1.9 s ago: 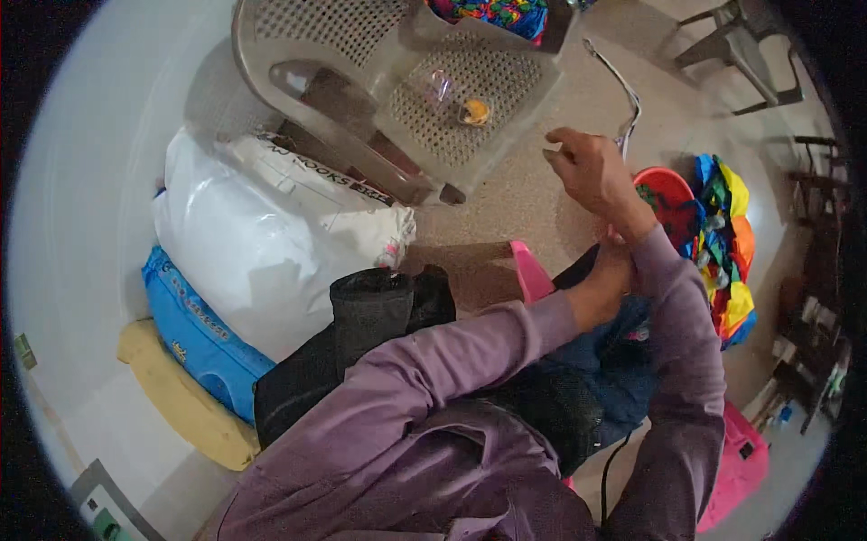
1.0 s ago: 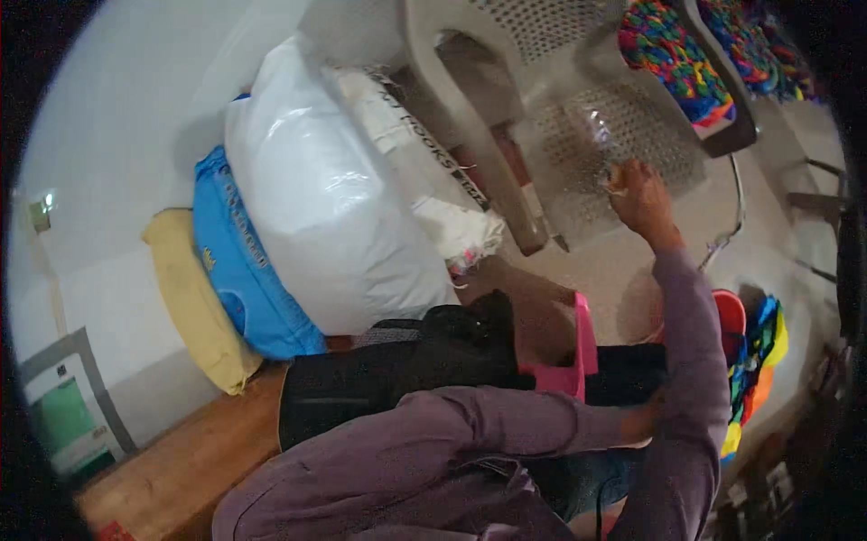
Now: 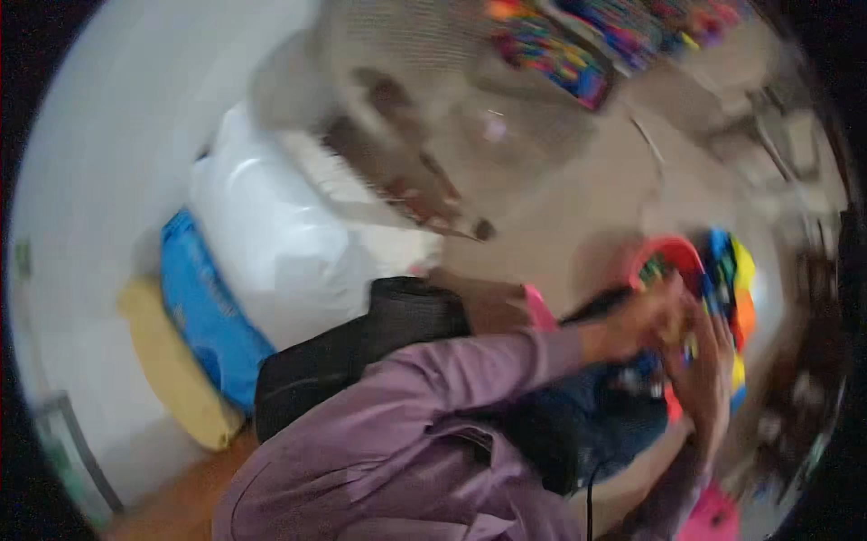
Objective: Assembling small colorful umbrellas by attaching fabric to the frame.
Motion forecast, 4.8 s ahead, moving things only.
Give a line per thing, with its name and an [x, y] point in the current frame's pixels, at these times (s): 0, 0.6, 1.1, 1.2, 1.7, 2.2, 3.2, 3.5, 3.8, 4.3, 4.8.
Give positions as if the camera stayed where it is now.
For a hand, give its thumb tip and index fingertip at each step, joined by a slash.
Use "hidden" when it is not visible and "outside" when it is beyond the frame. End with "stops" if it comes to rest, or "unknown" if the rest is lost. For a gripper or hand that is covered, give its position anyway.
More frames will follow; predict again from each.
small clear plastic tray: [672, 319] [681, 344] [672, 344] [671, 344] [671, 344] [667, 348] [672, 391] [673, 396] [673, 400] stops
golden pastry: [671, 322] [680, 343] [674, 350] [673, 350] [680, 350] [674, 351] hidden hidden hidden outside outside
left hand: [672, 279]/[686, 305] [668, 283]/[683, 315] [671, 292]/[678, 315] [672, 293]/[677, 315] [669, 293]/[673, 319] [668, 293]/[671, 318] [674, 337]/[671, 367] [675, 340]/[673, 371] [677, 346]/[673, 377] stops
right hand: [667, 341]/[692, 298] [662, 367]/[687, 339] [647, 364]/[677, 339] [646, 362]/[677, 339] [665, 355]/[682, 343] [661, 355]/[674, 341] outside outside outside outside outside/[658, 530]

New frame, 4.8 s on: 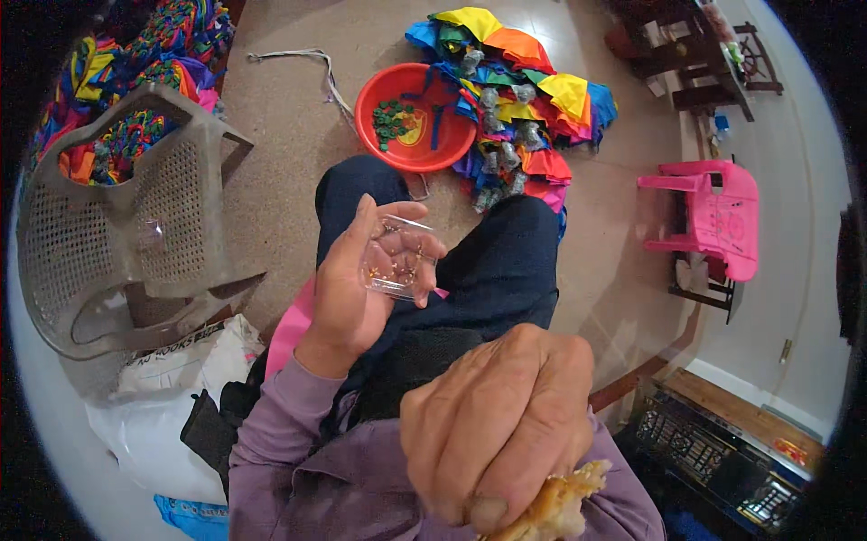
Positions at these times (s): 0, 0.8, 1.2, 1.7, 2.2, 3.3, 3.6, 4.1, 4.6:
small clear plastic tray: [398, 257] [381, 242] [357, 224] [337, 214] [338, 212] [335, 216] [308, 187] [180, 182] [185, 207]
golden pastry: [553, 506] [387, 250] [360, 225] [342, 214] [341, 211] [340, 218] [316, 190] [185, 185] [185, 202]
left hand: [357, 198]/[422, 210] [342, 189]/[402, 197] [320, 176]/[382, 180] [298, 170]/[361, 172] [299, 170]/[357, 172] [307, 169]/[358, 172] [286, 173]/[341, 152] [376, 168]/[397, 158] [503, 186]/[494, 155]
right hand: [560, 501]/[481, 509] [419, 262]/[406, 222] [418, 238]/[414, 197] [401, 273]/[404, 264] [405, 265]/[405, 261] [368, 235]/[337, 156] [340, 208]/[294, 141] [207, 194]/[180, 166] [205, 202]/[183, 186]

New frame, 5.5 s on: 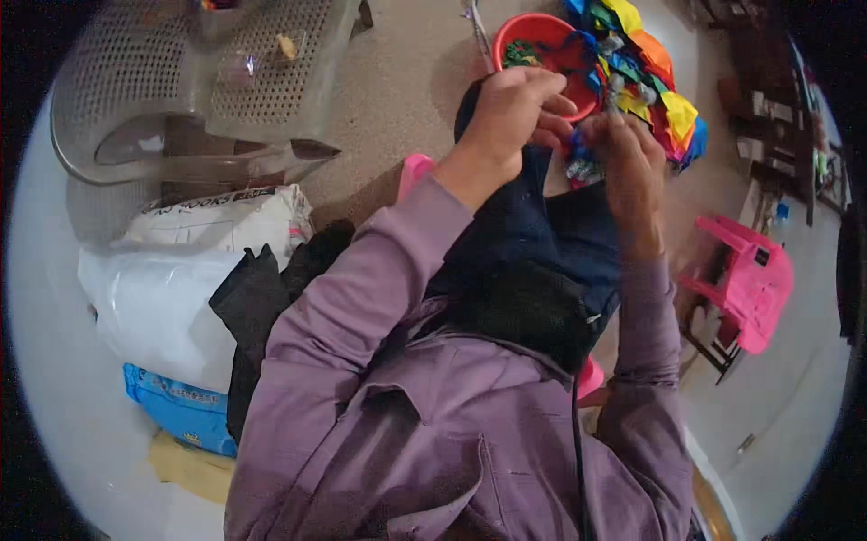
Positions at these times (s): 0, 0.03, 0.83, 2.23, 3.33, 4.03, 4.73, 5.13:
rainbow folding umbrella: [676, 115] [676, 115] [676, 115] [676, 115] [673, 110] [730, 121] [693, 67] hidden
left hand: [554, 72]/[558, 79] [552, 74]/[556, 80] [521, 59]/[528, 65] [508, 78]/[515, 84] [488, 92]/[486, 106] [512, 93]/[509, 101] [582, 119]/[579, 126] [588, 117]/[584, 121]
right hand: [604, 115]/[587, 117] [607, 131]/[589, 131] [527, 176]/[517, 191] [608, 109]/[607, 99] [637, 91]/[630, 93] [706, 137]/[700, 135] [673, 148]/[677, 143] [783, 201]/[776, 182]

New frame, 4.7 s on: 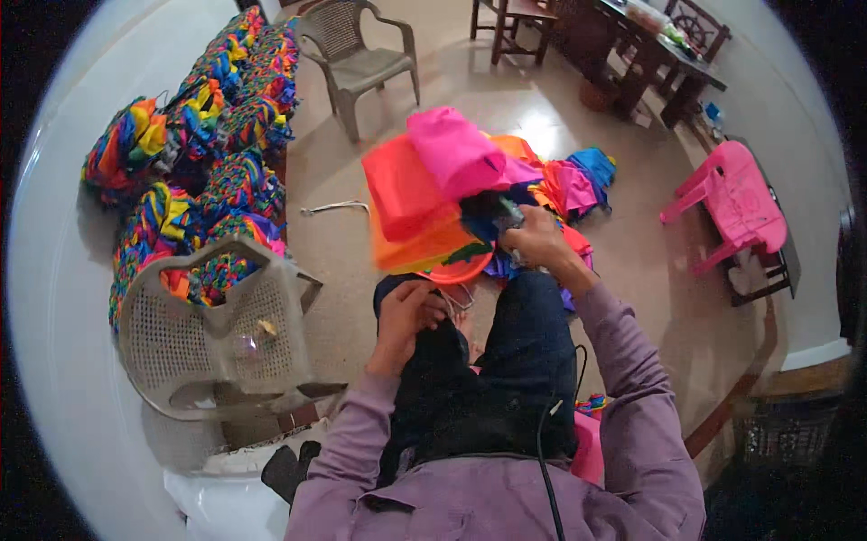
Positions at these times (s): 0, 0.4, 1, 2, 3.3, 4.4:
rainbow folding umbrella: [440, 183] [417, 94] [489, 99] [461, 228] [454, 274] [423, 344]
left hand: [424, 285]/[432, 287] [426, 280]/[435, 281] [425, 273]/[432, 273] [416, 284]/[426, 263] [439, 311]/[449, 287] [394, 295]/[420, 284]
right hand: [504, 234]/[509, 225] [486, 207]/[483, 200] [494, 243]/[511, 219] [483, 325]/[497, 317] [494, 362]/[466, 378] [448, 387]/[431, 402]

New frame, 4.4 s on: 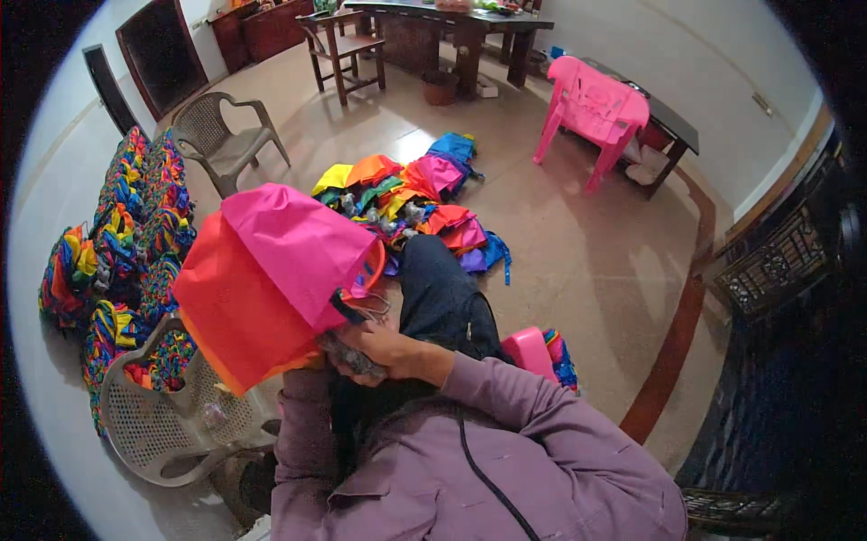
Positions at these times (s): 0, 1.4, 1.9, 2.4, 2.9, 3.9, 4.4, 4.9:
rainbow folding umbrella: [278, 281] [143, 135] [124, 118] [39, 223] [75, 168] [200, 138] [262, 165] [271, 179]
left hand: [279, 288]/[296, 273] [255, 266]/[283, 248] [266, 268]/[283, 246] [242, 287]/[254, 256] [231, 261]/[253, 235] [217, 57]/[237, 55] [245, 78]/[289, 73] [244, 98]/[278, 91]
right hand: [332, 331]/[331, 355] [338, 361]/[335, 342] [343, 363]/[351, 340] [340, 342]/[346, 308] [350, 375]/[352, 322] unknown

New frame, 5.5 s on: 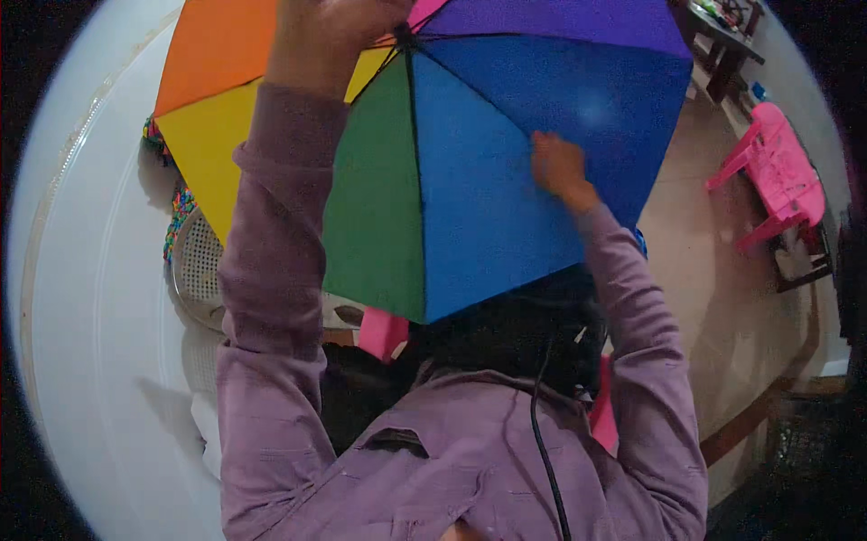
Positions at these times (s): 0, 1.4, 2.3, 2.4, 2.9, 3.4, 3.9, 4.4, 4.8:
rainbow folding umbrella: [406, 41] [491, 160] [492, 156] [492, 156] [488, 156] [492, 155] [498, 160] [499, 174] [498, 174]
left hand: outside [484, 205]/[478, 209] [479, 234]/[474, 232] [480, 234]/[474, 231] [482, 240]/[475, 233] [486, 243]/[481, 238] [486, 242]/[478, 237] [482, 248]/[474, 246] [483, 237]/[474, 230]
right hand: [541, 153]/[538, 147] [595, 269]/[596, 265] [600, 260]/[605, 259] [600, 260]/[605, 259] [592, 262]/[600, 261] [593, 261]/[601, 261] [591, 270]/[595, 272] [586, 283]/[589, 284] [583, 285]/[585, 286]

